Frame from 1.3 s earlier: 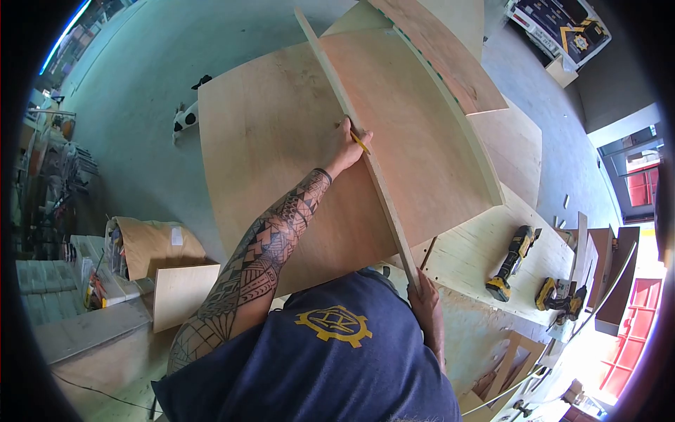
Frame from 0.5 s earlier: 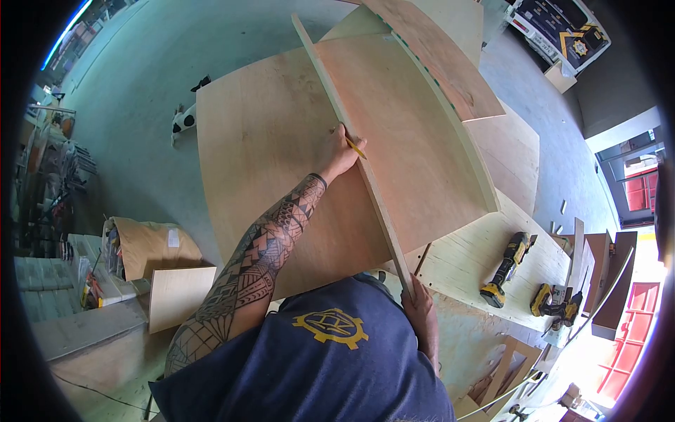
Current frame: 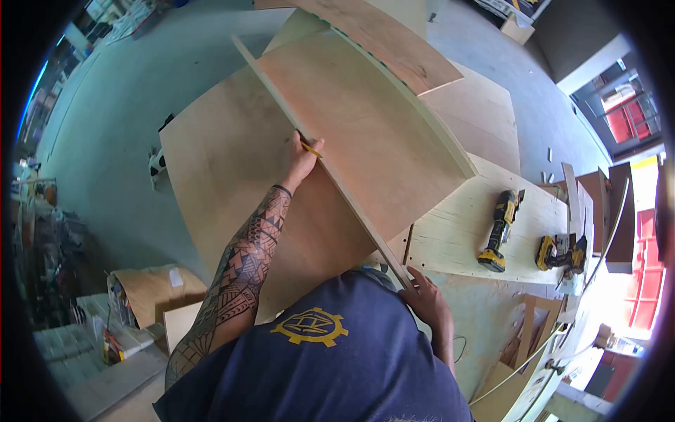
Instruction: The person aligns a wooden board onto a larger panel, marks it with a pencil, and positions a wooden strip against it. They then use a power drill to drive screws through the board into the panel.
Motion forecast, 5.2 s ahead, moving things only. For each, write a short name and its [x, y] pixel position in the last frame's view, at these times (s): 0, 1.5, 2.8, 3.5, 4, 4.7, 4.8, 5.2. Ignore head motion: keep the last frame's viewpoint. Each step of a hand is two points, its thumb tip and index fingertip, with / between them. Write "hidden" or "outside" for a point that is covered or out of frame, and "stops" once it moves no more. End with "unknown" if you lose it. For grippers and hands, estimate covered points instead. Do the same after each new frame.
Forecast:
long wooden strip: [328, 171] [323, 141] stops
yellow pencil: [311, 150] [302, 321] hidden hidden hidden hidden hidden hidden
reddish-brown plywood board: [380, 37] [384, 52] [458, 156] [449, 201] [401, 191] [426, 174] stops
left hand: [323, 140]/[301, 131] [288, 337]/[297, 330] [339, 358]/[347, 345] [351, 307]/[338, 299] [363, 256]/[359, 249] [362, 181]/[351, 187] [360, 178]/[349, 185] [365, 166]/[352, 173]
right hand: [402, 294]/[412, 270] [405, 123]/[406, 130] [471, 201]/[459, 202] [470, 239]/[460, 232] [444, 270]/[439, 265] [409, 276]/[412, 269] [418, 275]/[422, 261] [441, 238]/[441, 229]

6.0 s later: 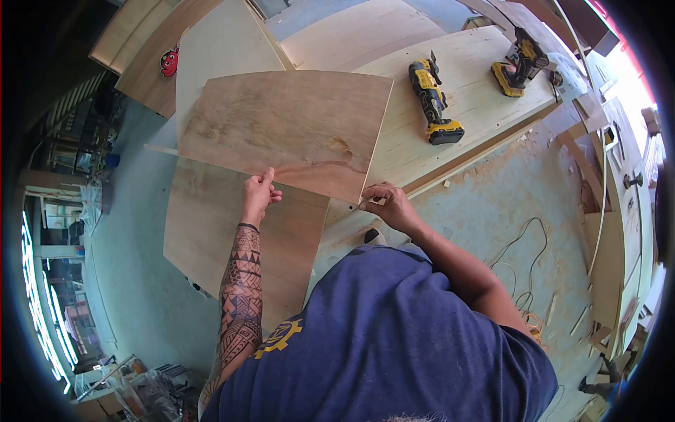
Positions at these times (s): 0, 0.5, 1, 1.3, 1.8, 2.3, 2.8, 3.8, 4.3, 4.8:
left hand: [271, 167]/[272, 182] [273, 167]/[272, 182] [270, 164]/[271, 176] [270, 165]/[270, 177] [269, 167]/[269, 180] [269, 167]/[268, 180] [267, 168]/[268, 179] [268, 169]/[268, 180] [268, 170]/[268, 180] [285, 178]/[286, 187]

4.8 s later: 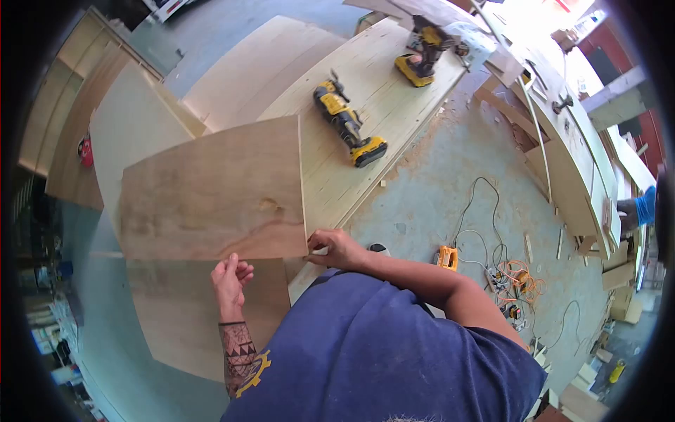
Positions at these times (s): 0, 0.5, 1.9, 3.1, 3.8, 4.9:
red and yellow cordless drill: [426, 52] [426, 52] [426, 52] [322, 210] [252, 345] [230, 312]
small dark screw: hidden hidden hidden hidden [293, 212] [287, 263]
left hand: [232, 254]/[237, 262] [233, 255]/[240, 263] [459, 84]/[422, 55] [350, 213]/[341, 204] [262, 341]/[259, 332] [251, 325]/[222, 301]
right hand: [311, 258]/[316, 249] [357, 222]/[351, 218] [429, 37]/[428, 39] [394, 82]/[374, 76] [287, 228]/[281, 233] [292, 253]/[284, 258]

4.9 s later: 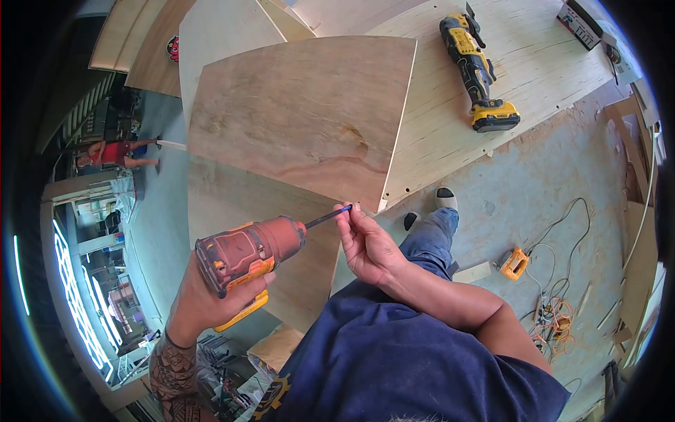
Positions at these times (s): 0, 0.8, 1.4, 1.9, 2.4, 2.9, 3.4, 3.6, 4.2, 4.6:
long wooden strip: [173, 145] [175, 143] [177, 139] [176, 138] [153, 155] [169, 147] stops
reddish-brown plywood board: [301, 116] [302, 115] [303, 117] [302, 118] [295, 115] [284, 107] stops
red and yellow cordless drill: [248, 262] [252, 241] [260, 240] [268, 239] [254, 257] [230, 282] [270, 303] [283, 301] [228, 290] [199, 262]
left hand: [267, 284]/[247, 241] [277, 261]/[268, 233] unknown
right hand: [359, 204]/[348, 207] [383, 214]/[382, 200] [385, 213]/[382, 201] [385, 214]/[383, 202] [388, 221]/[385, 201] [593, 37]/[600, 34] [582, 13]/[582, 14] [578, 11]/[577, 10] unknown

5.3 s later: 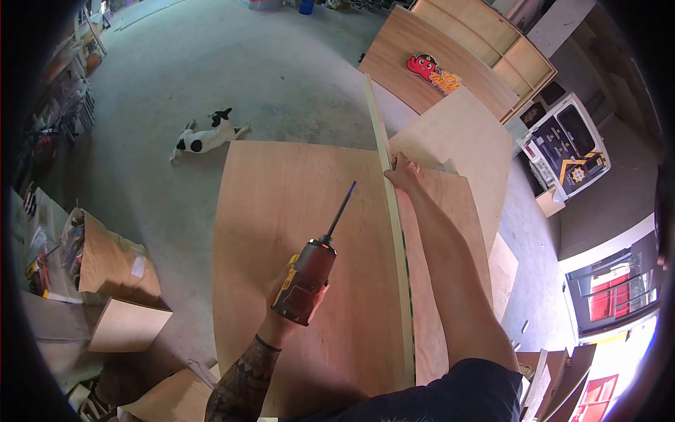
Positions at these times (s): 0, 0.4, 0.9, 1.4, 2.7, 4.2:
long wooden strip: [395, 222] [395, 222] [369, 241] [371, 247] [396, 241] [405, 242]
reddish-brown plywood board: [451, 258] [452, 260] [443, 272] [447, 277] [438, 288] [437, 282]
red and yellow cordless drill: [305, 281] [305, 284] [302, 281] [302, 274] [337, 226] [387, 192]
left hand: [321, 284]/[314, 266] [319, 282]/[315, 269] [319, 284]/[314, 270] [323, 285]/[312, 273] [362, 234]/[345, 233] [407, 207]/[386, 203]
right hand: [386, 175]/[394, 163] [387, 172]/[395, 166] [360, 215]/[366, 207] [359, 218]/[367, 208] [377, 214]/[377, 209] [376, 217]/[371, 210]

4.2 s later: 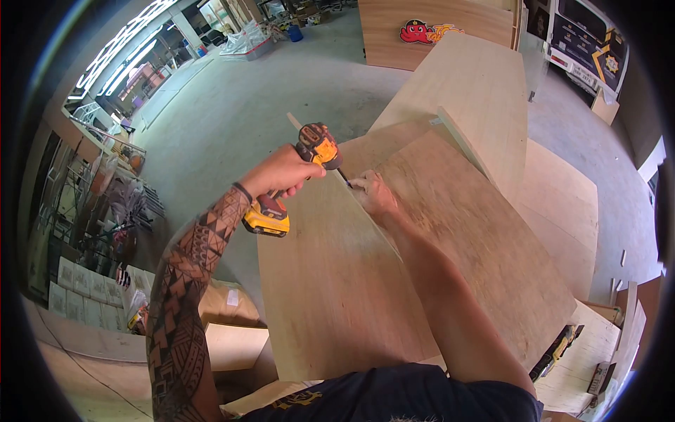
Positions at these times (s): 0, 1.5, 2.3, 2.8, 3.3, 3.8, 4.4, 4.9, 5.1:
long wooden strip: [353, 198] [348, 193] [330, 160] stops
reddish-brown plywood board: [475, 232] [464, 239] [465, 250] stops
red and yellow cordless drill: [301, 169] [304, 164] [303, 166] [290, 214] [356, 304] [345, 308] [345, 307] [345, 309] [350, 308]
left hand: [322, 171]/[309, 176] [326, 167]/[312, 175] [325, 168]/[313, 176] [302, 200]/[294, 209] [360, 287]/[364, 307] [360, 298]/[357, 293] [358, 298]/[357, 295] [361, 300]/[359, 294] [366, 305]/[364, 294]
right hand: [355, 188]/[351, 184] [357, 185]/[352, 177] [374, 181]/[369, 172] unknown

